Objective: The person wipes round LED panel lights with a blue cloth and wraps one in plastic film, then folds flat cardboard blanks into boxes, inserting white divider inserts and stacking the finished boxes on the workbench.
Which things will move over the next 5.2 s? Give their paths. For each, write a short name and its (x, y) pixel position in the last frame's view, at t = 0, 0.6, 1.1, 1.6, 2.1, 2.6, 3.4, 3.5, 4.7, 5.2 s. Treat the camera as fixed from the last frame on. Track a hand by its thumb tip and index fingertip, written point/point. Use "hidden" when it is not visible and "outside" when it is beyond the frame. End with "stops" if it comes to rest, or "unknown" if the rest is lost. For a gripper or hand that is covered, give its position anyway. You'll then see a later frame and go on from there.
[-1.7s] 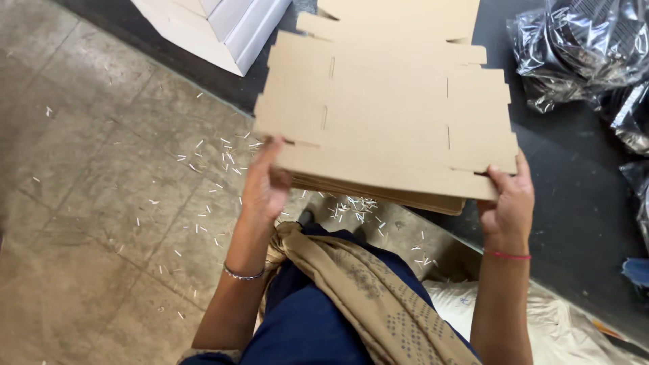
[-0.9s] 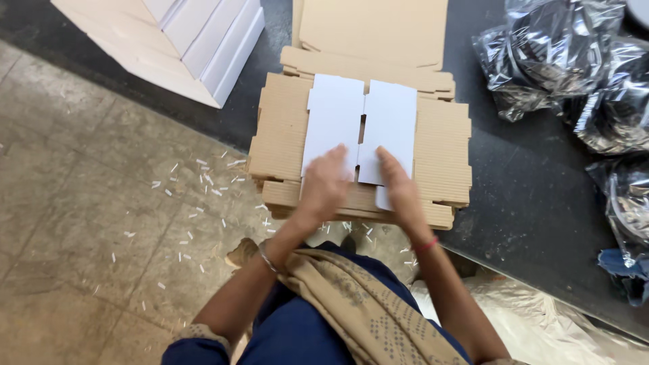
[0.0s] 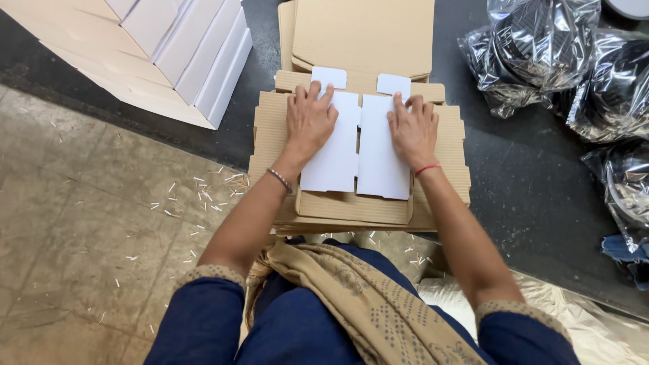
cardboard box blank with white outside: (359, 127) (359, 135) (357, 152) (357, 150) (364, 130) (364, 124) (349, 146) (347, 142) (359, 132) (360, 133)
left hand: (333, 105)/(331, 86) (309, 36)/(327, 61) (285, 224)/(285, 204) (323, 198)/(325, 172) (247, 147)/(255, 125) (296, 46)/(319, 53) (266, 90)/(292, 96) (264, 90)/(290, 95) (303, 120)/(299, 100) (305, 120)/(301, 103)
right hand: (391, 115)/(398, 97) (441, 43)/(416, 76) (433, 233)/(426, 218) (360, 241)/(364, 217) (378, 194)/(373, 189) (378, 196)/(373, 191) (406, 163)/(397, 145) (433, 125)/(420, 114) (352, 219)/(331, 189) (334, 220)/(326, 179)

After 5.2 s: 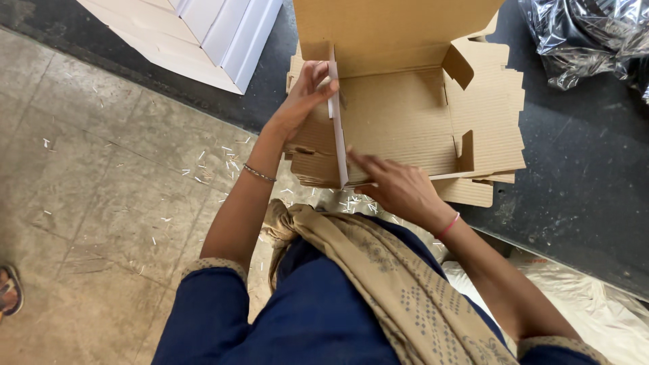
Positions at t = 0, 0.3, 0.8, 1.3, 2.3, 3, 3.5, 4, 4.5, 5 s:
cardboard box blank with white outside: (393, 101) (394, 98) (398, 92) (393, 99) (400, 99) (429, 80) (426, 82) (395, 79) (364, 76) (399, 78)
left hand: (335, 85)/(332, 67) (333, 90)/(334, 65) (348, 89)/(337, 70) (339, 89)/(338, 65) (353, 85)/(331, 49) (395, 147)/(393, 115) (391, 145)/(381, 127) (363, 84)/(369, 54) (359, 161)/(366, 155) (344, 138)/(351, 129)
right hand: (359, 193)/(354, 149) (357, 197)/(352, 110) (358, 190)/(352, 118) (352, 190)/(341, 114) (364, 183)/(383, 156) (405, 160)/(416, 145) (398, 151)/(414, 153) (498, 165)/(482, 133) (467, 166)/(465, 125) (440, 163)/(432, 141)

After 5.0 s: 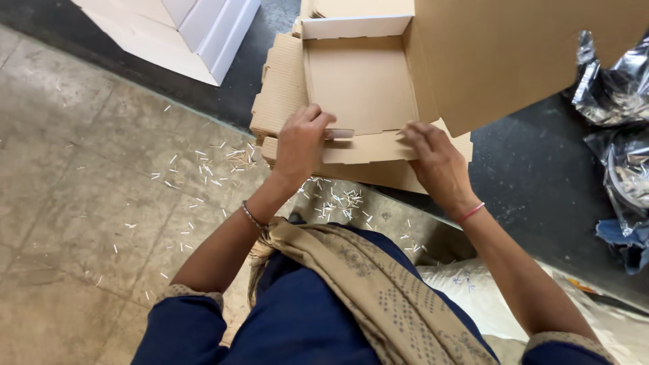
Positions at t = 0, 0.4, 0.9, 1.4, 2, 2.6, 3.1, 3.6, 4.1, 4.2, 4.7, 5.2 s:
cardboard box blank with white outside: (375, 79) (376, 77) (379, 74) (383, 75) (389, 72) (384, 64) (377, 73) (368, 67) (366, 67) (368, 68) (376, 74) (396, 38)
round LED light in plastic film: (613, 81) (613, 81) (613, 81) (613, 81) (613, 81) (613, 81) (613, 81) (613, 81) (561, 11) (552, 17) (553, 69) (398, 86)
left hand: (327, 132)/(332, 123) (371, 170)/(345, 133) (365, 141)/(351, 137) (375, 154)/(359, 147) (379, 142)/(365, 138) (369, 116)/(365, 97) (371, 132)/(360, 126) (376, 126)/(364, 127) (382, 161)/(388, 113) (368, 158)/(372, 118) (361, 148)/(368, 138) (320, 109)/(315, 95)
right hand: (411, 157)/(404, 135) (423, 158)/(417, 128) (419, 133)/(411, 133) (444, 145)/(417, 128) (465, 151)/(428, 124) (437, 103)/(412, 93) (384, 139)/(388, 119) (388, 127)/(392, 117) (523, 59)/(549, 19) (531, 61)/(543, 29) (573, 104)/(595, 59) (387, 138)/(392, 111)

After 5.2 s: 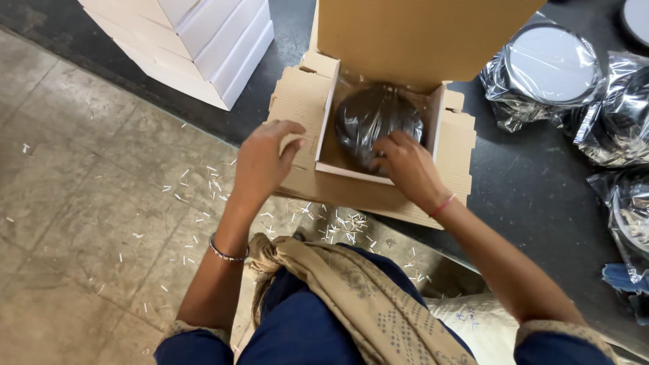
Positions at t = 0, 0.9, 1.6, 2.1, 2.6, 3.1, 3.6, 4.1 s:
cardboard box blank with white outside: (380, 79) (390, 82) (381, 122) (395, 69) (400, 65) (401, 69) stops
left hand: (305, 140)/(301, 127) (342, 74)/(354, 41) (330, 172)/(334, 123) (359, 21)/(339, 1) outside outside outside outside
right hand: (371, 170)/(376, 144) (471, 103)/(474, 87) (417, 192)/(431, 145) (488, 54)/(504, 35) (524, 20)/(522, 18) (518, 29)/(519, 18) (527, 33)/(527, 25) (525, 29)/(527, 20)

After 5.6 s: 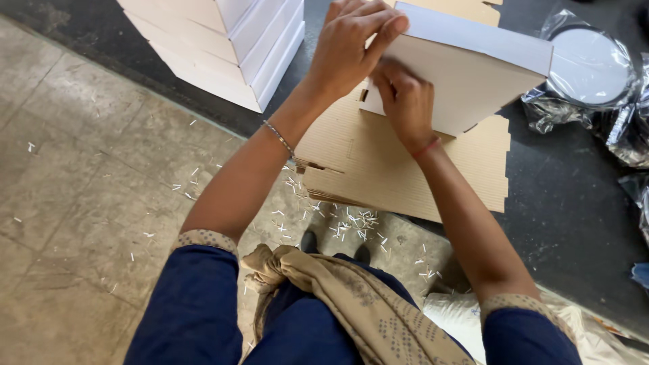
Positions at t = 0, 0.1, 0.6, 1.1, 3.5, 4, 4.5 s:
cardboard box blank with white outside: (456, 76) (445, 74) (444, 74) (444, 70) hidden hidden hidden
cardboard box blank with white outside: (380, 152) (380, 152) (380, 152) (380, 152) (380, 152) (395, 141) (403, 130)
left hand: (403, 22)/(397, 25) (405, 23)/(399, 23) (402, 20)/(394, 21) (406, 12)/(398, 10) outside (309, 162)/(284, 140) (283, 166)/(266, 153)
right hand: (377, 74)/(371, 73) (362, 143)/(338, 136) (355, 108)/(346, 99) (360, 98)/(356, 91) (391, 30)/(396, 33) (472, 203)/(502, 200) (492, 188)/(497, 175)

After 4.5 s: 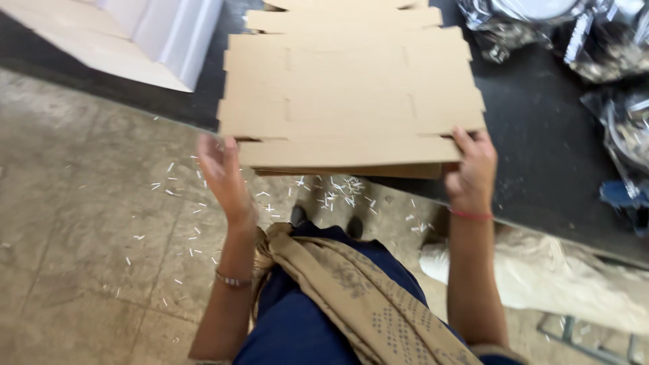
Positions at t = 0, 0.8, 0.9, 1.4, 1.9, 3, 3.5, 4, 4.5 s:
cardboard box blank with white outside: (350, 81) (356, 83) (350, 87) (354, 63) (356, 68) (346, 89) (351, 92) (337, 86) (346, 81)
left hand: (229, 144)/(211, 134) (357, 144)/(331, 107) (356, 152)/(336, 116) (296, 20)/(291, 36) (316, 55)/(314, 26) (223, 37)/(239, 38) (321, 190)/(316, 165) (341, 179)/(332, 141) (351, 169)/(364, 127)
right hand: (458, 128)/(461, 114) (366, 146)/(380, 111) (352, 152)/(365, 120) (415, 34)/(409, 37) (389, 56)/(400, 29) (504, 37)/(454, 49) (357, 189)/(365, 169) (354, 187)/(364, 157) (354, 192)/(363, 164)

